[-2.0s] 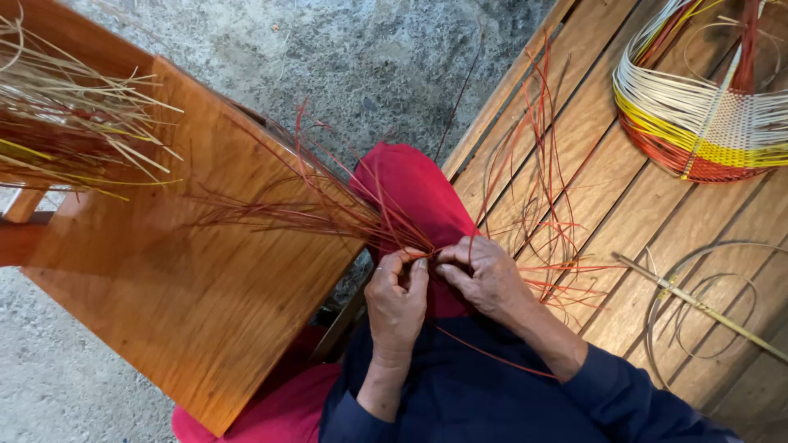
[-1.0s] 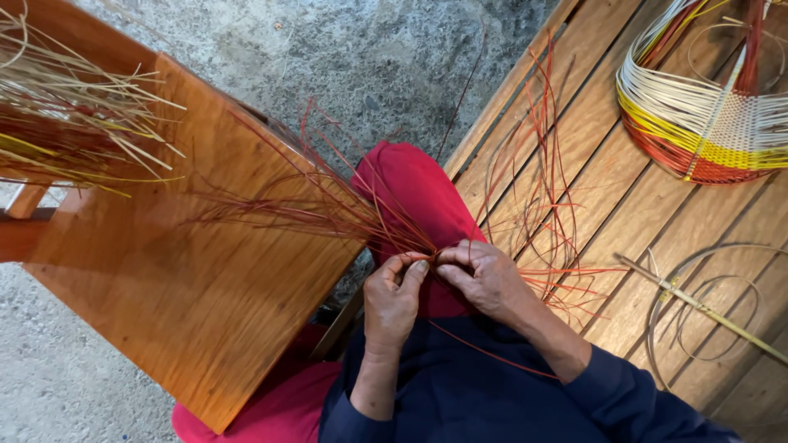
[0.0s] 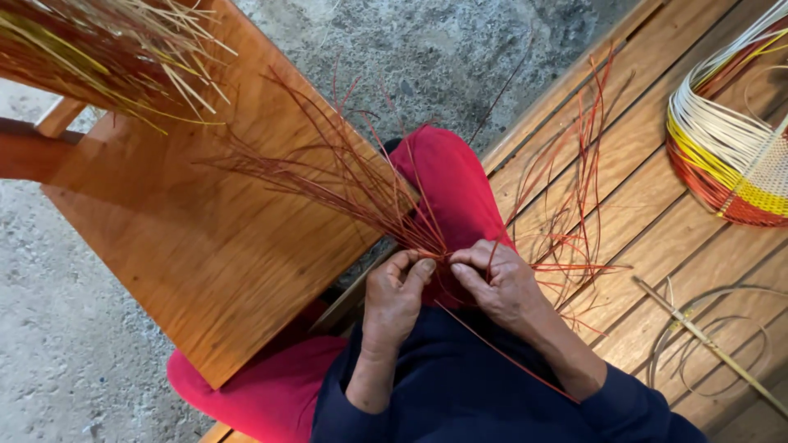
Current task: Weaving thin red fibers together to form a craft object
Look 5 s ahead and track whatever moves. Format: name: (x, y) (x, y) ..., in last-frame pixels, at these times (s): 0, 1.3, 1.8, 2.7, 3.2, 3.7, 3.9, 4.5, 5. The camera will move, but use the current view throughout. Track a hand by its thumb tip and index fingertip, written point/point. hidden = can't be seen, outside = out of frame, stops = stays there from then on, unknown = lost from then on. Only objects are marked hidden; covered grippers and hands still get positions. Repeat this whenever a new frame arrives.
right hand: (454, 267)/(447, 263) (455, 272)/(454, 268) (458, 270)/(454, 266) (454, 268)/(448, 265) (440, 262)/(436, 261) (432, 294)/(418, 283) (446, 262)/(433, 237) (428, 260)/(422, 254) (428, 254)/(428, 250)

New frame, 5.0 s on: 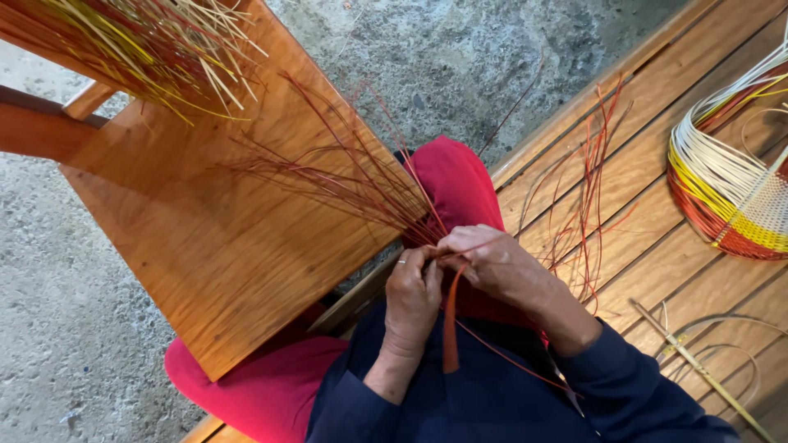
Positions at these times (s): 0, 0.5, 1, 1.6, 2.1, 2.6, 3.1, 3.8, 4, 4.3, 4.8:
left hand: (436, 261)/(436, 255) (443, 259)/(443, 257) (444, 256)/(445, 257) (443, 258)/(447, 254) (440, 254)/(446, 252) (442, 256)/(446, 256) (442, 258)/(441, 257) (437, 259)/(439, 251) (436, 264)/(437, 256) (434, 261)/(437, 254) (439, 259)/(426, 238)
right hand: (437, 260)/(437, 256) (456, 285)/(450, 275) (455, 298)/(455, 289) (456, 271)/(459, 264) (466, 266)/(462, 257) (458, 269)/(458, 259) (456, 271)/(455, 265) (441, 262)/(432, 259) (437, 261)/(429, 258) (441, 286)/(429, 274) (437, 258)/(435, 256)

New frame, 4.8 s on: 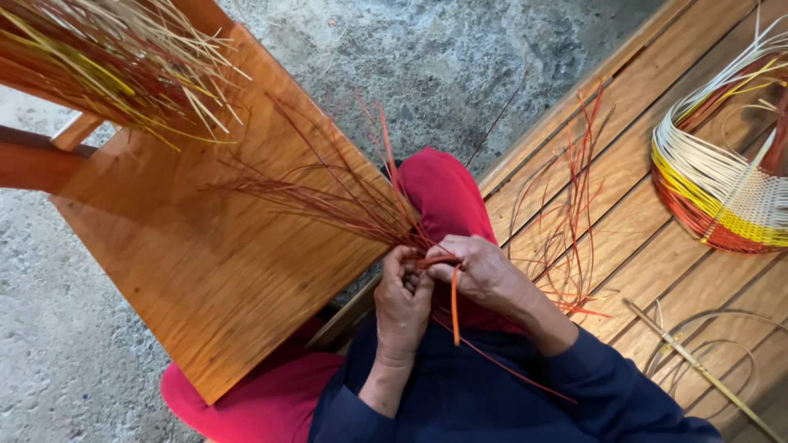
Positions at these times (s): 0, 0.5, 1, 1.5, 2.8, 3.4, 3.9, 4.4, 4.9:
bundle of thin red fibers: (421, 252) (431, 265) (436, 267) (437, 267) (434, 265) (436, 271) (432, 262) (431, 262) (401, 259)
left hand: (429, 271)/(415, 250) (430, 271)/(432, 269) (428, 270)/(426, 266) (432, 271)/(431, 269) (438, 268)/(434, 267) (434, 267)/(434, 268) (429, 267)/(425, 265) (428, 260)/(426, 259) (385, 269)/(380, 266)
right hand: (426, 270)/(425, 268) (442, 293)/(438, 284) (462, 280)/(467, 285) (442, 281)/(446, 279) (445, 276)/(445, 262) (450, 286)/(447, 288) (703, 293)/(582, 259) (425, 312)/(441, 244) (456, 274)/(432, 259)

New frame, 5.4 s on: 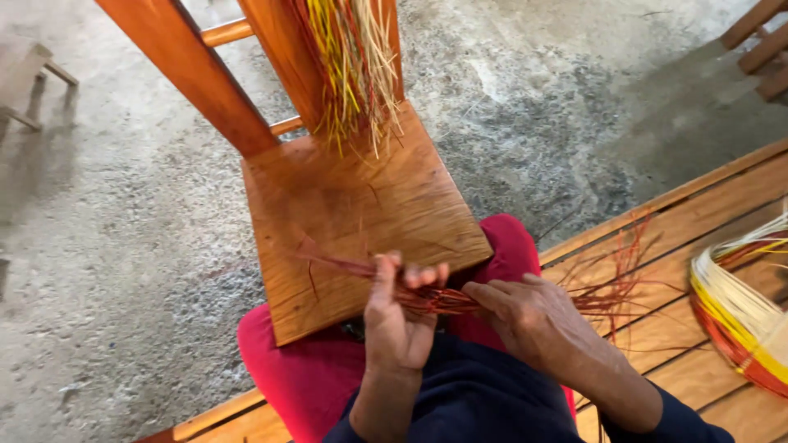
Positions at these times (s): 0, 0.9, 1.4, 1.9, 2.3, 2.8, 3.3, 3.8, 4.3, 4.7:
bundle of thin red fibers: (437, 299) (400, 308) (409, 289) (413, 287) (409, 257) (412, 268) (414, 269) (416, 272) (415, 273) (414, 279)
left hand: (380, 261)/(398, 262) (342, 272)/(350, 277) (354, 268)/(374, 269) (357, 247)/(369, 253) (288, 165)/(306, 188) (380, 270)/(382, 265) (410, 270)/(408, 272) (411, 270)/(404, 283) (400, 277)/(394, 280) (398, 276)/(389, 280)
right hand: (490, 311)/(465, 287) (481, 328)/(458, 292) (528, 337)/(523, 272) (448, 319)/(437, 311) (449, 301)/(455, 318) (437, 296)/(438, 310) (432, 305)/(428, 296) (431, 310)/(428, 303) (482, 345)/(490, 354) outside

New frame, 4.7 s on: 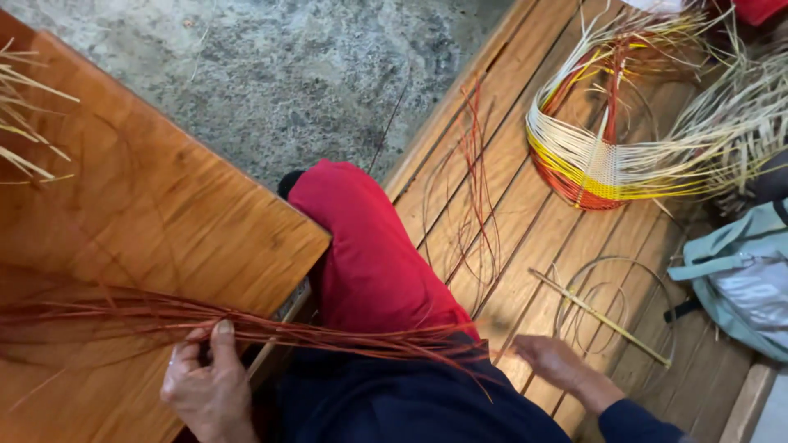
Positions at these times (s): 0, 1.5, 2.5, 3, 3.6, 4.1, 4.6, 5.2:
bundle of thin red fibers: (240, 325) (226, 331) (226, 331) (226, 331) (222, 323) (211, 323) stops
single thin red fiber: hidden hidden (280, 400) hidden hidden hidden outside (125, 424)
left hand: (220, 324)/(212, 333) outside outside outside (154, 413)/(135, 397) (219, 337)/(209, 337) (206, 340)/(206, 340) (199, 343)/(198, 337)
right hand: (508, 346)/(511, 344) (495, 290)/(482, 274) (404, 152)/(395, 134) (232, 391)/(214, 383) (230, 324)/(232, 317) (221, 329)/(232, 318) (222, 314)/(223, 309) (219, 318)/(220, 314)

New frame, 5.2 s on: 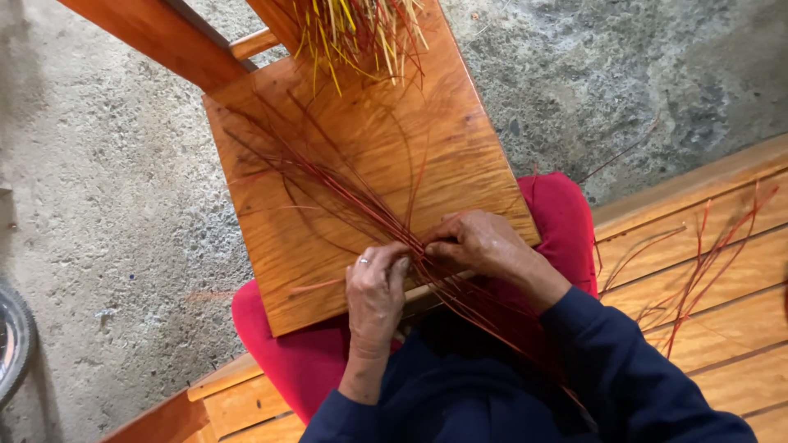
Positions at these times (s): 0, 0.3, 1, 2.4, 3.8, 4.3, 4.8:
right hand: (426, 251)/(424, 249) (428, 251)/(425, 248) (429, 251)/(432, 246) (432, 286)/(433, 284) (422, 273)/(422, 268) (423, 276)/(440, 281) (406, 262)/(404, 262)

